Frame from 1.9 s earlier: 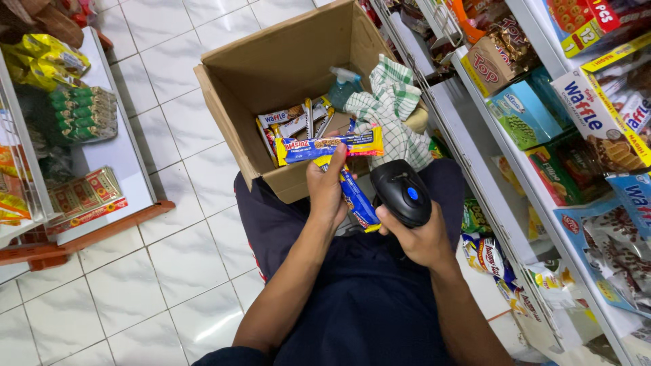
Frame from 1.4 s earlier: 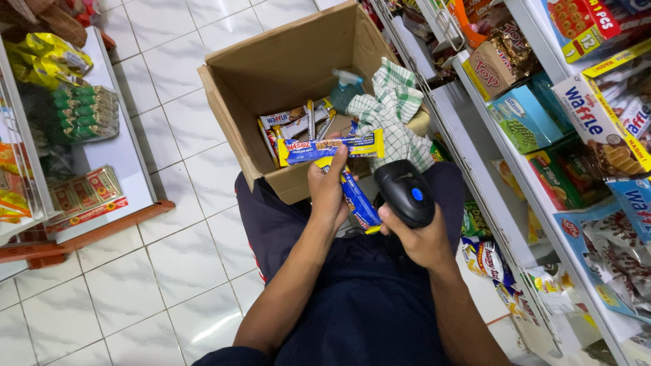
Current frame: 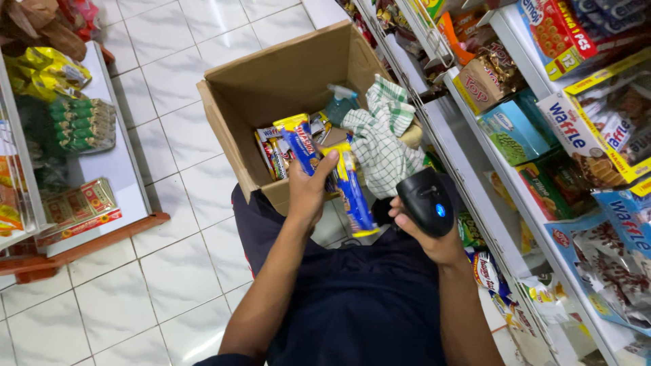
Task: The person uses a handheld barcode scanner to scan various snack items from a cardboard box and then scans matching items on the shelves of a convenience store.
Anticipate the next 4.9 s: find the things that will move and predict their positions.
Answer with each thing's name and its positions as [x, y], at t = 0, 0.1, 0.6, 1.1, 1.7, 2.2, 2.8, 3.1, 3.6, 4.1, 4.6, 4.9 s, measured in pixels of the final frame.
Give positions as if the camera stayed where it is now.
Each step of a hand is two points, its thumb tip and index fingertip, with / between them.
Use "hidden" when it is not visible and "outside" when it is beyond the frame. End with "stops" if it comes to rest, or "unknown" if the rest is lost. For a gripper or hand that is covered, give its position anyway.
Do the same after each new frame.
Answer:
black handheld barcode scanner: [424, 202] [421, 202] [401, 227] [400, 229] [418, 193] [410, 195] [350, 213] [339, 219] [382, 177] [519, 185] outside outside
blue and yellow Blastoz bar: [304, 150] [318, 153] [349, 155] [349, 156] [337, 175] [330, 179] [271, 179] [261, 183] [286, 240] [398, 184] outside outside
blue and yellow Blastoz bar: [351, 191] [355, 197] [341, 214] [343, 214] [376, 209] [378, 210] [337, 158] [328, 161] [339, 174] [487, 168] outside outside
left hand: [337, 155]/[332, 153] [349, 160]/[344, 159] [367, 173]/[362, 178] [367, 175]/[364, 180] [371, 185]/[372, 185] [359, 185]/[359, 187] [299, 164]/[301, 164] [290, 168]/[296, 167] [333, 217]/[336, 216] [424, 192]/[421, 179] [628, 291]/[641, 257] outside
right hand: [399, 219]/[405, 195] [393, 219]/[397, 197] [406, 244]/[406, 226] [390, 255]/[396, 227] [379, 206]/[390, 191] [381, 207]/[393, 191] [327, 236]/[330, 224] [316, 238]/[317, 224] [363, 191]/[368, 170] [465, 189]/[499, 169] [619, 276]/outside outside

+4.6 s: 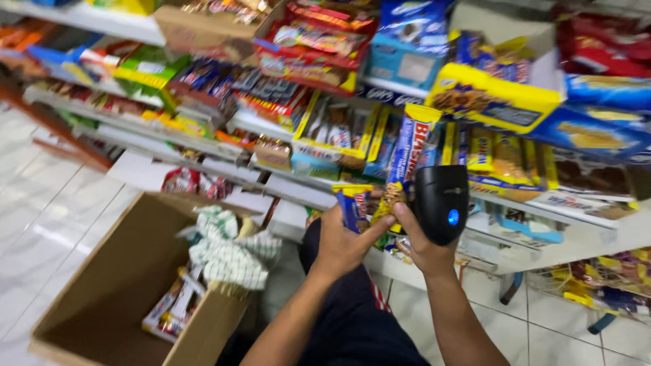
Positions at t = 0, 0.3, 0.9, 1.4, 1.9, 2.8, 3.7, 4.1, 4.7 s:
black handheld barcode scanner: [440, 203] [587, 151] [627, 88] outside outside [630, 97] [588, 122] [443, 165] [308, 203]
blue and yellow Blastoz bar: [353, 207] [473, 170] [534, 89] outside outside outside outside hidden hidden
blue and yellow Blastoz bar: [409, 161] [553, 113] [612, 32] [612, 32] [612, 32] [612, 32] [612, 32] hidden hidden
left hand: [391, 219]/[381, 196] [439, 184]/[455, 150] [490, 124]/[490, 96] [539, 124]/[577, 101] [524, 115]/[547, 69] [555, 116]/[570, 82] [534, 122]/[560, 88] [406, 170]/[414, 151] [272, 216]/[267, 202]
right hand: [398, 208]/[417, 187] [518, 153]/[567, 123] [573, 101]/[612, 58] [593, 171]/[602, 138] [620, 88]/[650, 63] [578, 101]/[610, 84] [540, 117]/[572, 106] [403, 167]/[412, 146] [282, 217]/[283, 198]

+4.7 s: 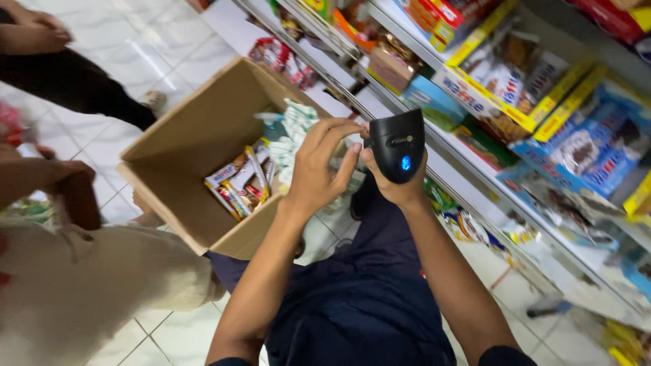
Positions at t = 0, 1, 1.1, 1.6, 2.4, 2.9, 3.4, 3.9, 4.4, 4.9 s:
black handheld barcode scanner: [397, 145] [224, 124] [219, 126] [251, 158] [246, 166] [242, 166] [235, 95] [338, 134] [399, 166] [420, 182]
white Waffle snack pack: [226, 175] [226, 175] [226, 175] [226, 175] [216, 183] [214, 156] [211, 114] [293, 129] [342, 165] [353, 188]
white Waffle snack pack: hidden hidden hidden hidden [241, 164] [229, 149] [210, 125] [297, 165] [349, 192] [363, 211]
left hand: [356, 148]/[358, 130] [211, 148]/[203, 143] [209, 150]/[202, 142] [247, 171]/[232, 167] [231, 173]/[224, 166] [239, 174]/[233, 170] [211, 136]/[216, 135] [280, 153]/[303, 148] [337, 189]/[355, 182] [351, 217]/[362, 203]
right hand: [362, 151]/[370, 129] [239, 139]/[217, 115] [235, 138]/[211, 118] [265, 160]/[250, 153] [254, 171]/[242, 164] [253, 172]/[238, 162] [234, 119]/[234, 94] [304, 150]/[314, 134] [360, 177]/[377, 160] [383, 190]/[402, 172]

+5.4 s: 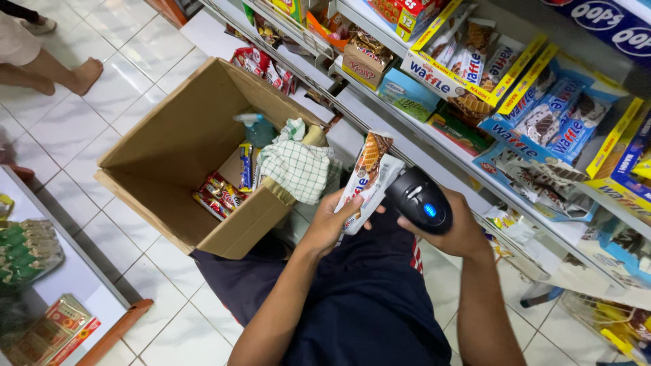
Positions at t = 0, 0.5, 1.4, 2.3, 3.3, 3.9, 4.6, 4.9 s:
black handheld barcode scanner: [418, 200] [430, 203] [457, 186] [434, 214] [476, 191] [547, 193] [546, 157] [526, 136]
white Waffle snack pack: [363, 176] [368, 173] [426, 186] [386, 188] [437, 199] [482, 157] [501, 101] [499, 86]
white Waffle snack pack: [374, 193] [378, 189] [390, 180] [393, 174] [424, 160] [416, 162] [420, 94] [454, 74]
left hand: [360, 196]/[375, 193] [364, 191]/[377, 187] [403, 193]/[404, 183] [393, 192]/[389, 175] [415, 187]/[434, 168] [428, 154]/[434, 148] [424, 112]/[414, 62] [430, 106]/[445, 63]
right hand: [399, 217]/[419, 190] [414, 225]/[423, 199] [421, 191]/[438, 177] [435, 234]/[435, 209] [446, 211]/[454, 191] [506, 200]/[526, 185] [505, 151]/[532, 143] [488, 126]/[522, 118]

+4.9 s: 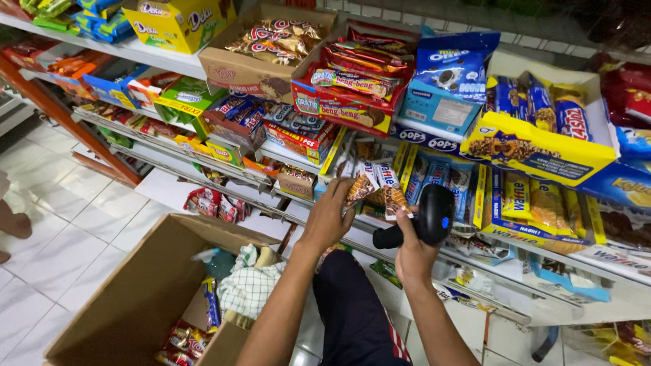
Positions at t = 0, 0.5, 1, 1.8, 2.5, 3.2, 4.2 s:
black handheld barcode scanner: [429, 217] [408, 205] [373, 215] [378, 221] [380, 221] [339, 217] [201, 291]
white Waffle snack pack: [392, 189] [378, 168] [378, 168] [378, 168] [378, 168] hidden hidden
white Waffle snack pack: [361, 184] [357, 177] [356, 177] [358, 161] [356, 166] hidden hidden
left hand: [352, 209]/[352, 179] [349, 206]/[346, 185] [351, 201]/[347, 180] [366, 173]/[339, 138] [352, 189]/[352, 180] [300, 214]/[298, 201] [188, 320]/[181, 318]
right hand: [400, 215]/[422, 204] [385, 211]/[392, 203] [357, 224]/[370, 209] [359, 225]/[377, 201] [360, 223]/[379, 201] [316, 224]/[323, 209] [217, 289]/[199, 289]

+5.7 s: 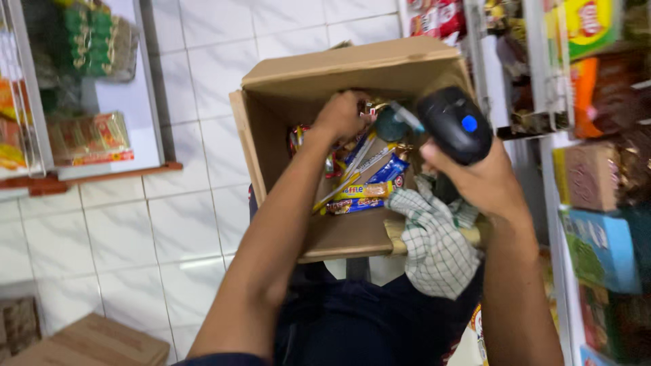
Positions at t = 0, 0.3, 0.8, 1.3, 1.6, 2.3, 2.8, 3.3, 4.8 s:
black handheld barcode scanner: [455, 126] [514, 182] [536, 246] [505, 271] [457, 259] [447, 259] [466, 262] [529, 259] [509, 272]
gold-wrapped snack bar: [372, 110] [425, 146] [471, 235] [452, 251] [417, 243] [411, 236] [418, 256] [417, 213] [441, 214]
red-wrapped snack bar: hidden hidden hidden [399, 272] [397, 272] [384, 260] [379, 257] [382, 240] [408, 241]
left hand: [375, 118]/[368, 98] [405, 169]/[424, 144] [437, 280]/[448, 270] [404, 202]/[391, 190] [409, 199]/[397, 192] [406, 245]/[401, 205] [417, 264]/[413, 243] [418, 226]/[414, 205] [443, 243]/[449, 208]
right hand: [426, 153]/[432, 145] [497, 193]/[479, 182] [471, 264]/[502, 239] [447, 288]/[475, 260] [406, 290]/[430, 257] [391, 284]/[423, 248] [423, 292]/[437, 265] [460, 259]/[499, 246] [458, 273]/[478, 255]

